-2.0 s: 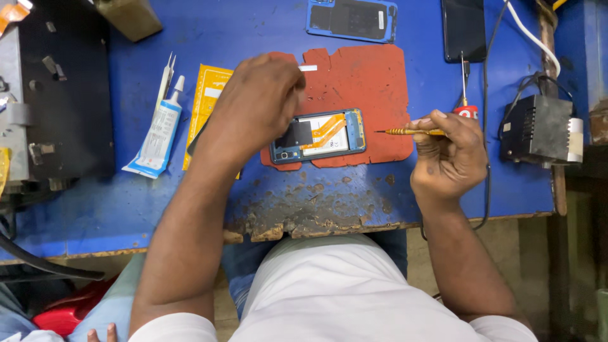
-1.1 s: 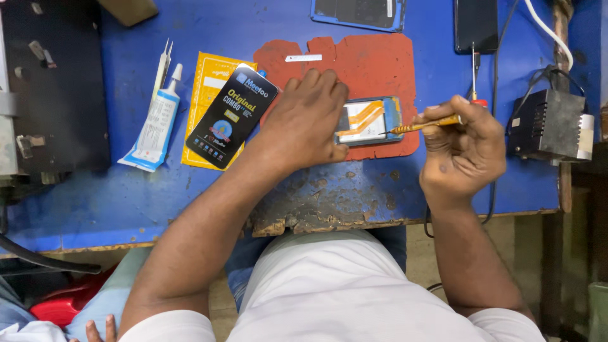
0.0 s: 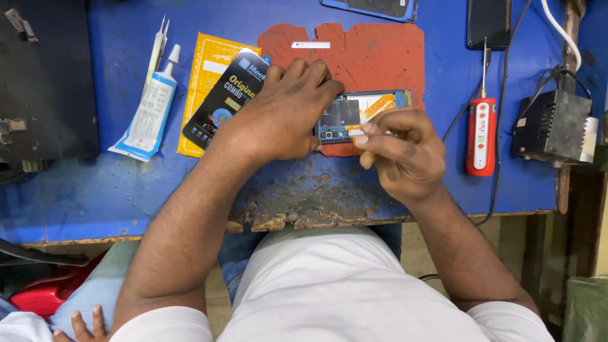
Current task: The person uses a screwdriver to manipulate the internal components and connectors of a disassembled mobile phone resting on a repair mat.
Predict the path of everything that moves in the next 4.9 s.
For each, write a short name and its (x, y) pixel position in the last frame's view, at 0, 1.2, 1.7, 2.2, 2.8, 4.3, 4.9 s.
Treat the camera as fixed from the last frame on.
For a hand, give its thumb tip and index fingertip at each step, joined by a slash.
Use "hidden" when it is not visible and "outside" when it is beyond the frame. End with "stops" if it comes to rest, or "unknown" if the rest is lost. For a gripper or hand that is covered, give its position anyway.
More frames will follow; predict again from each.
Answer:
yellow precision screwdriver: (363, 141) (355, 127) (357, 128) (357, 131) (360, 126) (395, 112) (371, 115)
opened blue phone with exposed battery: (363, 116) (362, 116) (362, 117) (362, 116) (363, 116) (375, 118) (359, 121)
left hand: (315, 146)/(339, 89) (325, 110)/(329, 82) (329, 108)/(331, 83) (327, 107)/(329, 87) (331, 107)/(335, 95) (352, 137)/(349, 123) (320, 75)/(330, 61)
right hand: (359, 141)/(360, 139) (369, 124)/(362, 118) (364, 125)/(360, 115) (364, 125)/(358, 119) (363, 133)/(361, 110) (395, 110)/(413, 84) (368, 113)/(376, 92)

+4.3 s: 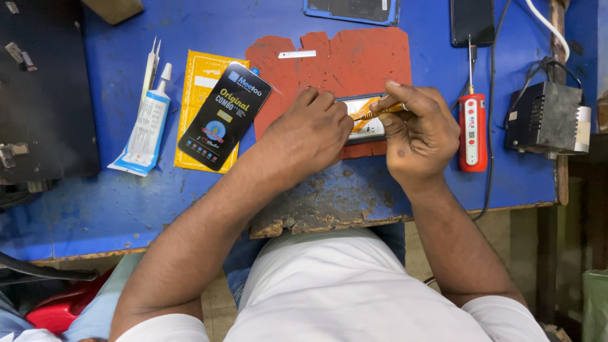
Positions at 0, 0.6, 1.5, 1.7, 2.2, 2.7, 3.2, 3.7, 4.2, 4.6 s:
yellow precision screwdriver: (376, 113) (352, 117) (329, 119) (328, 119) (353, 110) (333, 124) (330, 114) (335, 116) stops
opened blue phone with exposed battery: (359, 120) (342, 123) stops
left hand: (338, 139)/(335, 126) (302, 80)/(311, 67) (307, 90)/(317, 71) (301, 86)/(314, 71) (295, 79)/(309, 71) (309, 102)/(317, 94) (317, 123)/(317, 111) (316, 124)/(314, 119) stops
right hand: (376, 111)/(390, 85) (350, 116)/(354, 95) (346, 117)/(323, 109) (338, 112)/(325, 106) (350, 106)/(358, 80) (343, 117)/(330, 114) (343, 105)/(328, 97) (340, 121)/(333, 97) (347, 111)/(330, 98) (338, 119)/(334, 93)

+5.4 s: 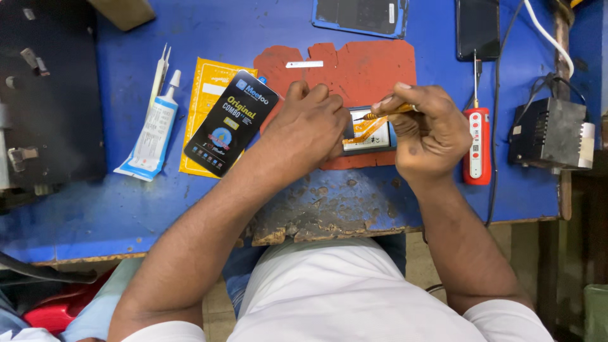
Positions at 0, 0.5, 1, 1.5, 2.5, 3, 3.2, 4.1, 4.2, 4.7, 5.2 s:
yellow precision screwdriver: (383, 113) (376, 115) (359, 108) (354, 105) (335, 98) (331, 94) (332, 97) (339, 97) (340, 98) (341, 97) (358, 89)
left hand: (335, 140)/(334, 128) (340, 133)/(338, 124) (308, 81)/(313, 67) (312, 89)/(321, 67) (309, 94)/(316, 86) (316, 108)/(322, 102) (319, 108)/(324, 101) (323, 110)/(326, 98) (319, 111)/(323, 106) (318, 111)/(322, 104) (331, 111)/(333, 94)
right hand: (387, 106)/(398, 87) (376, 110)/(383, 90) (362, 104)/(365, 89) (359, 98)/(359, 86) (348, 88)/(330, 75) (345, 90)/(328, 74) (340, 87)/(329, 73) (344, 96)/(334, 73) (344, 96)/(336, 74) (350, 92)/(336, 72) (365, 84)/(365, 55)

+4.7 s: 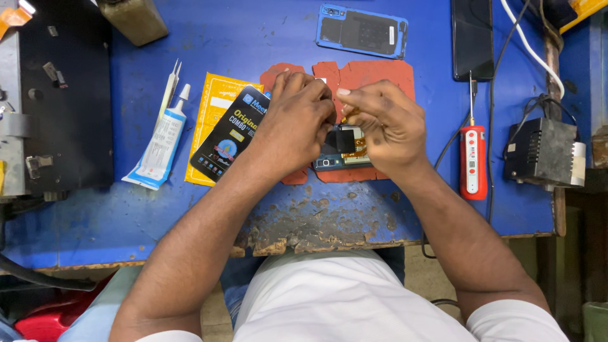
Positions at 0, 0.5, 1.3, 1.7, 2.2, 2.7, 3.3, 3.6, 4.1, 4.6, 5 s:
yellow precision screwdriver: (347, 113) (364, 106) (370, 104) (343, 116) (341, 113) (322, 120) (327, 115) (326, 116) (318, 119) (325, 113) (326, 115)
opened blue phone with exposed battery: (358, 147) (358, 145) (356, 146) (356, 146) (356, 146) (349, 148) (350, 148) (349, 146) stops
left hand: (324, 126)/(327, 120) (336, 126)/(338, 110) (324, 106)/(317, 94) (312, 100)/(312, 93) (305, 101)/(311, 89) (318, 126)/(319, 109) (317, 132)/(315, 104) (316, 133)/(310, 115) (309, 129)/(315, 108) (314, 130)/(313, 107) (310, 119)/(305, 112)
right hand: (355, 109)/(342, 90) (369, 101)/(370, 75) (369, 101)/(372, 76) (342, 115)/(337, 94) (346, 109)/(337, 91) (342, 117)/(319, 107) (330, 111)/(319, 95) (330, 106)/(317, 99) (324, 115)/(311, 105) (331, 112)/(315, 94) (345, 109)/(320, 91)

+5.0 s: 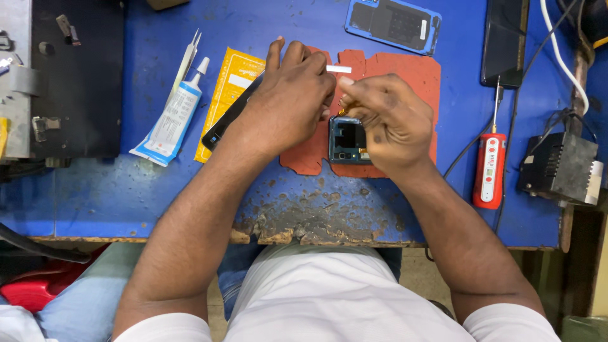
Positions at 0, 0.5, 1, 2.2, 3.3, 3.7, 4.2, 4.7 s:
yellow precision screwdriver: (345, 107) (377, 97) (356, 115) (337, 120) (339, 119) (358, 117) (370, 113) (371, 109)
left hand: (323, 109)/(319, 101) (335, 102)/(335, 98) (333, 98)/(335, 91) (330, 115)/(336, 97) (328, 115)/(334, 97) (325, 108)/(329, 104) (332, 127)/(336, 117) (338, 120)/(335, 108)
right hand: (364, 103)/(345, 81) (373, 91)/(385, 67) (352, 112)/(353, 88) (347, 113)/(334, 105) (343, 122)/(337, 106) (368, 114)/(360, 94) (365, 109)/(366, 88) (364, 108)/(367, 84)

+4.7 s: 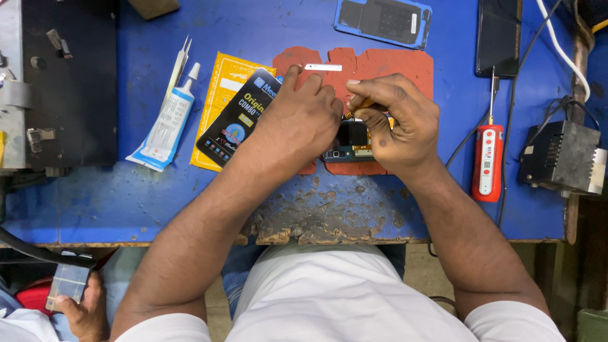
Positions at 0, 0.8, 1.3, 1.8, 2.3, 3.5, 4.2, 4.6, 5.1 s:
yellow precision screwdriver: (359, 107) (362, 106) (358, 106) (371, 96) (371, 102) (328, 148) (319, 154) stops
left hand: (330, 119)/(327, 108) (328, 116)/(324, 101) (326, 116)/(324, 107) (325, 86)/(318, 76) (317, 100)/(318, 94) (322, 119)/(324, 109) (319, 120)/(323, 109) stops
right hand: (353, 106)/(353, 83) (357, 103)/(359, 76) (360, 101)/(356, 84) (367, 91)/(369, 71) (365, 97)/(373, 76) (331, 141)/(325, 127) (340, 145)/(315, 145) (338, 143)/(312, 139) (340, 145)/(317, 147)

